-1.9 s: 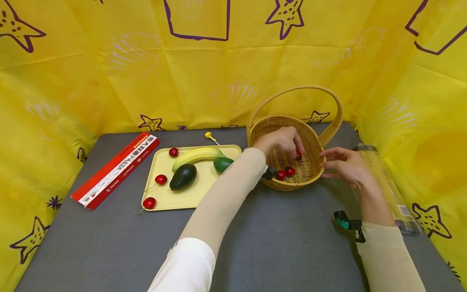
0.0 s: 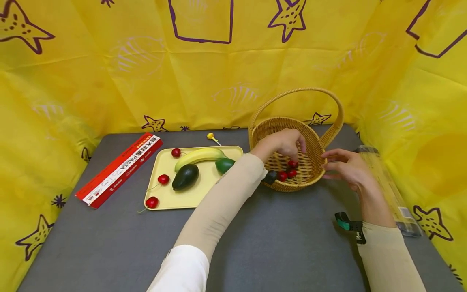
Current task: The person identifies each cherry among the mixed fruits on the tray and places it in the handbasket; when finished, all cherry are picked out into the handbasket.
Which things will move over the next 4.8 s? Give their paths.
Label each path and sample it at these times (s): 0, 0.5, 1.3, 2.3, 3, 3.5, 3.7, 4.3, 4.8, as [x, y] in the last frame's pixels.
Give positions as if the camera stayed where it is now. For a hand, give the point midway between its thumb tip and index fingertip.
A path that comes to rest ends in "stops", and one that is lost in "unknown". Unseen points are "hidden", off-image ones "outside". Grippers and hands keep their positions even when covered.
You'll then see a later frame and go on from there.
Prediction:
left hand: [299, 157] [301, 154] [281, 160] [230, 171] [186, 175] [167, 182] [163, 184] [153, 192] [148, 197]

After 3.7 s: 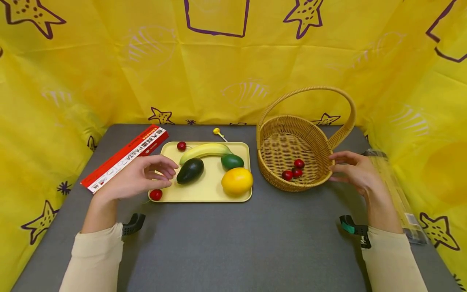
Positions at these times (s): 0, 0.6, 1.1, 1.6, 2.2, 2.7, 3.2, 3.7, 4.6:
red cherry: [155, 195] [155, 195] [155, 195] [155, 195] [160, 195] [162, 190] [166, 186] [170, 185] [194, 178]
left hand: [169, 178] [158, 185] [153, 191] [155, 195] [157, 196] [160, 193] [162, 189] [167, 187] [191, 181]

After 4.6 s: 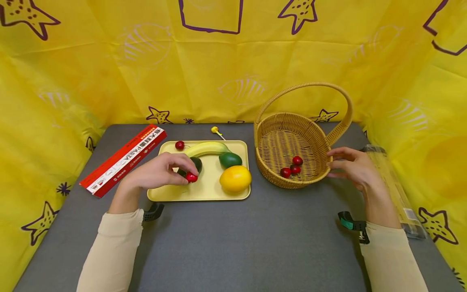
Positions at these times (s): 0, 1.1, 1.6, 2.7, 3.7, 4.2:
red cherry: [191, 177] [240, 160] [256, 154] [289, 143] [302, 142] [295, 149]
left hand: [189, 180] [238, 163] [255, 159] [289, 145] [301, 143] [294, 149]

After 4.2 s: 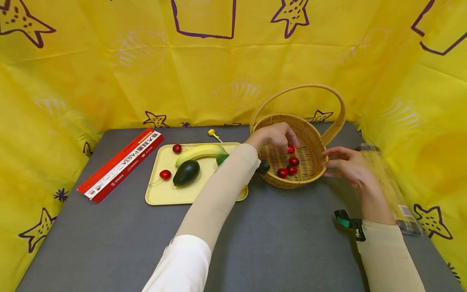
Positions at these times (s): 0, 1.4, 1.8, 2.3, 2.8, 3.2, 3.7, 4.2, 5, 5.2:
red cherry: [290, 149] [284, 159] [281, 160] stops
left hand: [289, 150] [284, 158] [284, 158] [286, 153] [293, 149] [300, 150] [293, 157] [268, 161] [216, 162] [205, 163]

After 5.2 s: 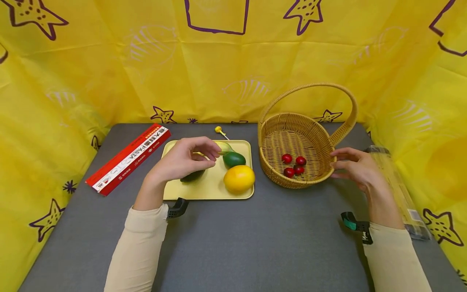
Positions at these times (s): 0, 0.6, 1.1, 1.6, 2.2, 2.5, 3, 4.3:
red cherry: [172, 171] [172, 171] [172, 171] [172, 171] [173, 171] [173, 171] [172, 168] [204, 161]
left hand: [214, 159] [184, 157] [175, 161] [172, 166] [171, 171] [171, 172] [170, 170] [202, 162]

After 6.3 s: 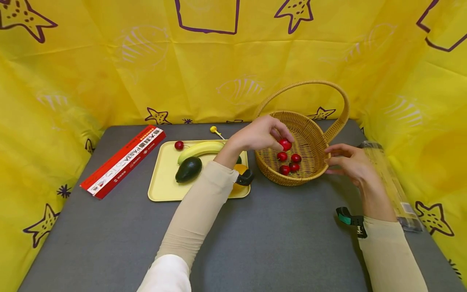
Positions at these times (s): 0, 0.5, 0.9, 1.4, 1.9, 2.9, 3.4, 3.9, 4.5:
red cherry: [285, 144] [295, 139] [297, 138] [295, 141] [293, 145] [290, 149] [289, 149] [289, 149] hidden
left hand: [286, 146] [295, 141] [296, 139] [294, 141] [291, 144] [292, 146] [294, 139] [300, 139] [299, 147]

